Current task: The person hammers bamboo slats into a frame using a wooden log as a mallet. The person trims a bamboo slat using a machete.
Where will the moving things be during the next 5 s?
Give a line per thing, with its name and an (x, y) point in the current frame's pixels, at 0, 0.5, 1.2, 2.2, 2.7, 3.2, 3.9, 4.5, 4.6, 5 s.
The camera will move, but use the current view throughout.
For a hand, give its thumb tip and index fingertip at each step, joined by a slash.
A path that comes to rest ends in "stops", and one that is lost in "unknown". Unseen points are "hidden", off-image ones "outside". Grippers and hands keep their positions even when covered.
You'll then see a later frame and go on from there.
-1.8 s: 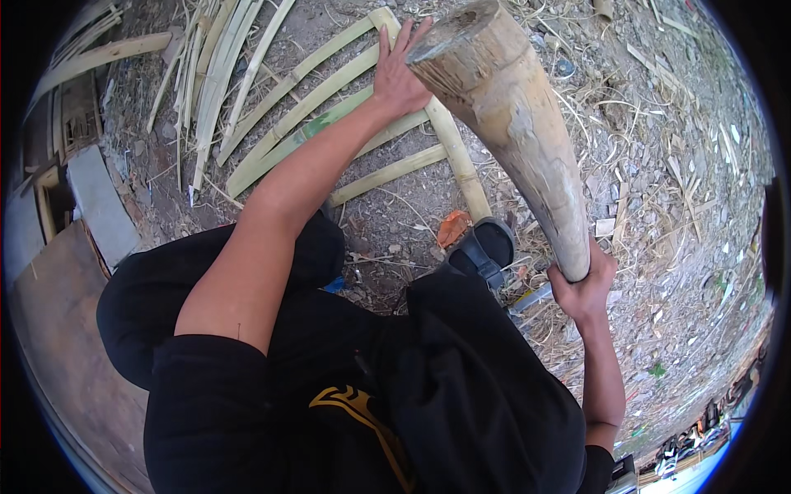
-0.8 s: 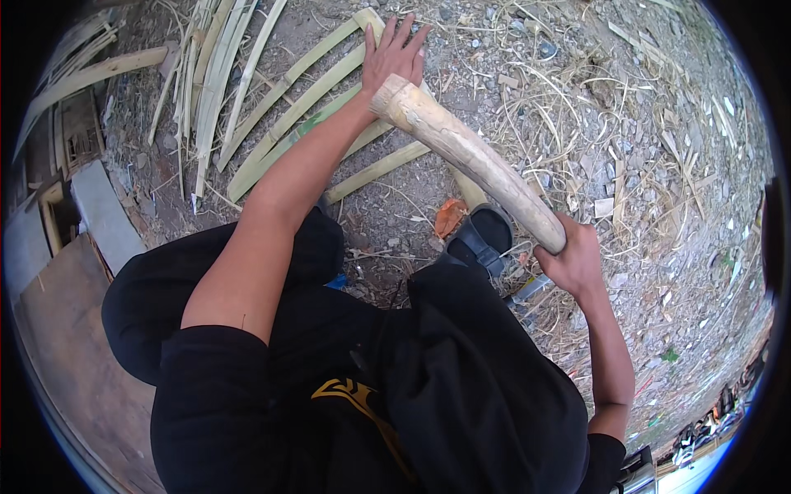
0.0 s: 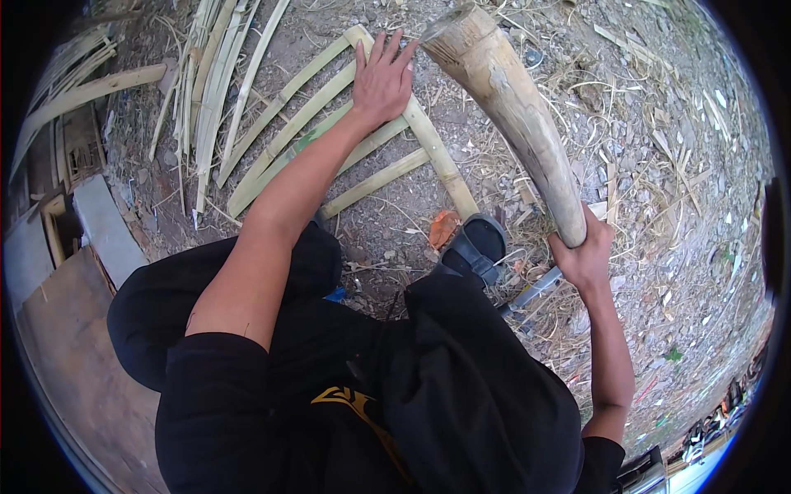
thick bamboo log mallet: (534, 136) (480, 232) (477, 184) (499, 183) (487, 177) (507, 261) (512, 176) (488, 206) (493, 212) (506, 174)
bamboo frame with five slats: (325, 125) (327, 124) hidden hidden (326, 123) (352, 40) (338, 86) (328, 125) (329, 126) (306, 132)
right hand: (552, 231)/(567, 220) (542, 245)/(549, 229) (543, 245)/(555, 233) (549, 240)/(559, 228) (551, 236)/(562, 223) (558, 235)/(568, 226) (540, 241)/(554, 225) (533, 253)/(543, 237) (535, 250)/(544, 234) (549, 247)/(564, 232)

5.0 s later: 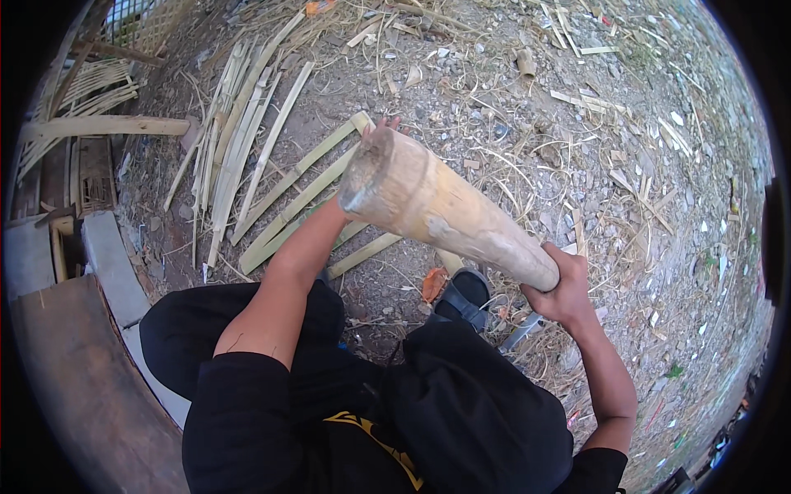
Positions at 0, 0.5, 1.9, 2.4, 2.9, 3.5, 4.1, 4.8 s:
thick bamboo log mallet: (482, 231) (496, 263) (494, 259) (470, 242) (481, 199) (498, 248) (468, 232) (460, 220)
bamboo frame with five slats: (315, 204) (332, 203) (331, 200) (330, 203) (327, 201) (335, 196) (334, 198) (294, 210)

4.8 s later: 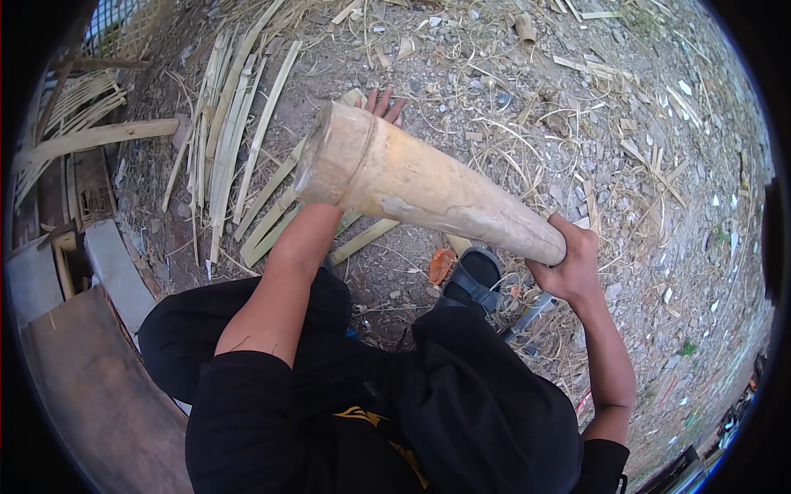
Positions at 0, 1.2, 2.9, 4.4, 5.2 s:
thick bamboo log mallet: (463, 198) (561, 155) (592, 125) (573, 246) (463, 192)
bamboo frame with five slats: (290, 198) (349, 206) hidden (358, 93) (362, 93)
left hand: (399, 120)/(404, 99) (408, 157)/(427, 129) unknown
right hand: (534, 254)/(550, 243) (555, 234)/(565, 226) (566, 178)/(567, 191) (547, 270)/(562, 284) (448, 256)/(468, 254)

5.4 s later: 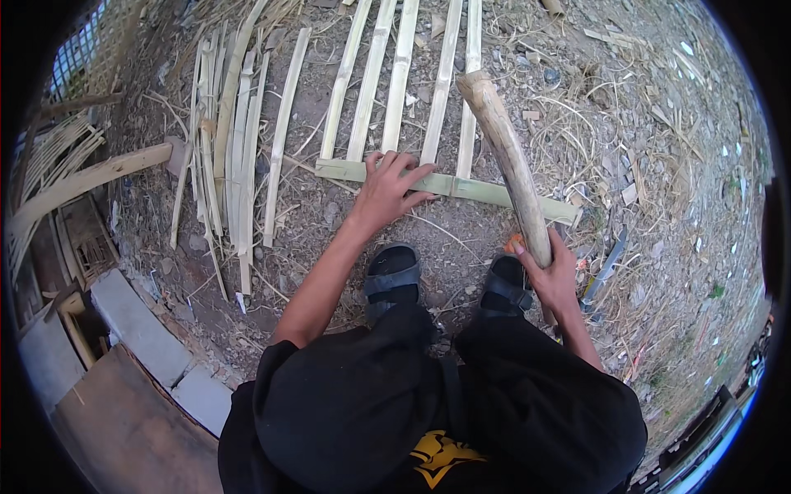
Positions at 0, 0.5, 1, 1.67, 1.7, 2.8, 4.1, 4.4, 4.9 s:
thick bamboo log mallet: (520, 185) (534, 207) (520, 224) (519, 233) (523, 222) (534, 227) (529, 249) (520, 272) (548, 307)
left hand: (428, 199)/(432, 169) (430, 159)/(430, 121) (428, 158)/(432, 124) unknown
right hand: (521, 248)/(536, 237) (550, 271)/(557, 254) (558, 273)/(561, 250) (563, 273)/(566, 248) (564, 272)/(566, 247) (565, 264)/(575, 251) (569, 273)/(578, 264) (565, 282)/(574, 273) (566, 291)/(575, 282)

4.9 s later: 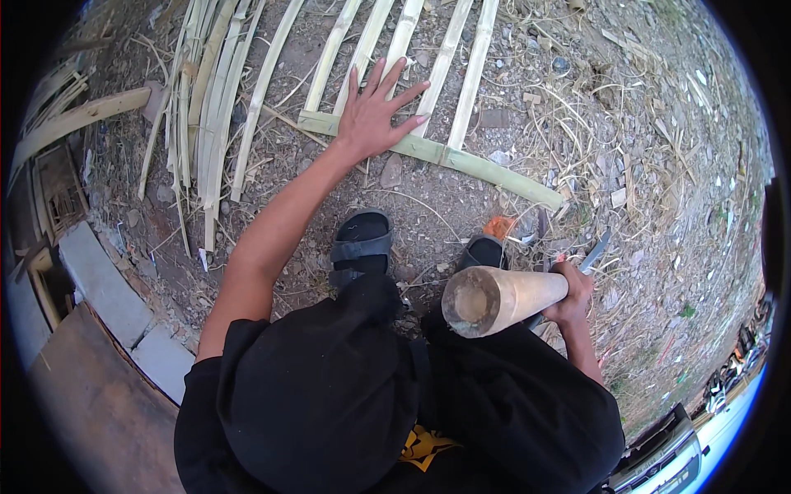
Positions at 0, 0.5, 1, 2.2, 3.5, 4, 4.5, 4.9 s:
thick bamboo log mallet: (519, 294) (502, 242) (508, 226) (601, 164) (599, 176) stops
bamboo frame with five slats: (397, 42) (398, 42) (399, 42) (399, 33) (454, 60) (448, 64) stops
right hand: (540, 281)/(550, 273) (530, 280)/(541, 271) (531, 283)/(542, 273) (575, 173)/(595, 165) (510, 97)/(506, 106) stops

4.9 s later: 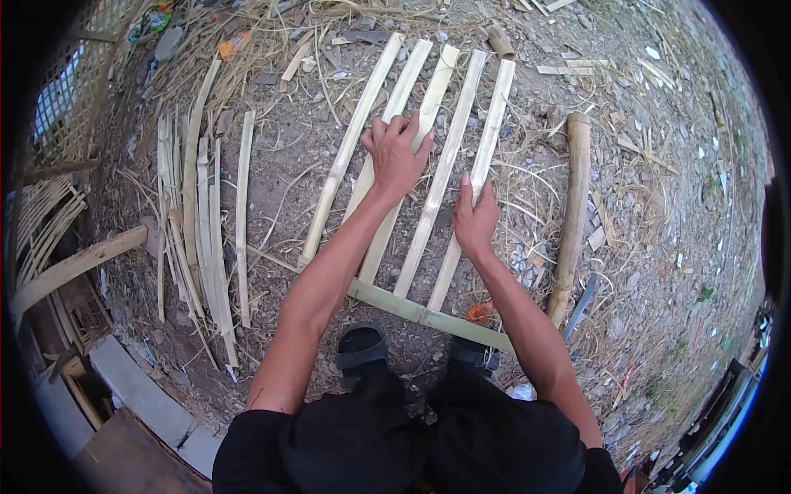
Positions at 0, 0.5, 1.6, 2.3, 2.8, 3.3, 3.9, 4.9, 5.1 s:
bamboo frame with five slats: (404, 167) (405, 171) (406, 169) (385, 156) (351, 168) (346, 184) (310, 209) (231, 226) (294, 191)
left hand: (430, 136)/(417, 113) (383, 129)/(374, 111) (401, 185)/(391, 163) (390, 189)/(377, 160) (360, 185)/(346, 161) (380, 279)/(368, 252) (330, 295)/(345, 277) unknown
right hand: (464, 178)/(466, 185) (464, 180)/(465, 187) (460, 179)/(463, 183) (448, 169)/(456, 161) (426, 279)/(445, 243) (424, 308)/(426, 285) (426, 335)/(426, 310) (420, 264)/(441, 208) (419, 261)/(407, 247)

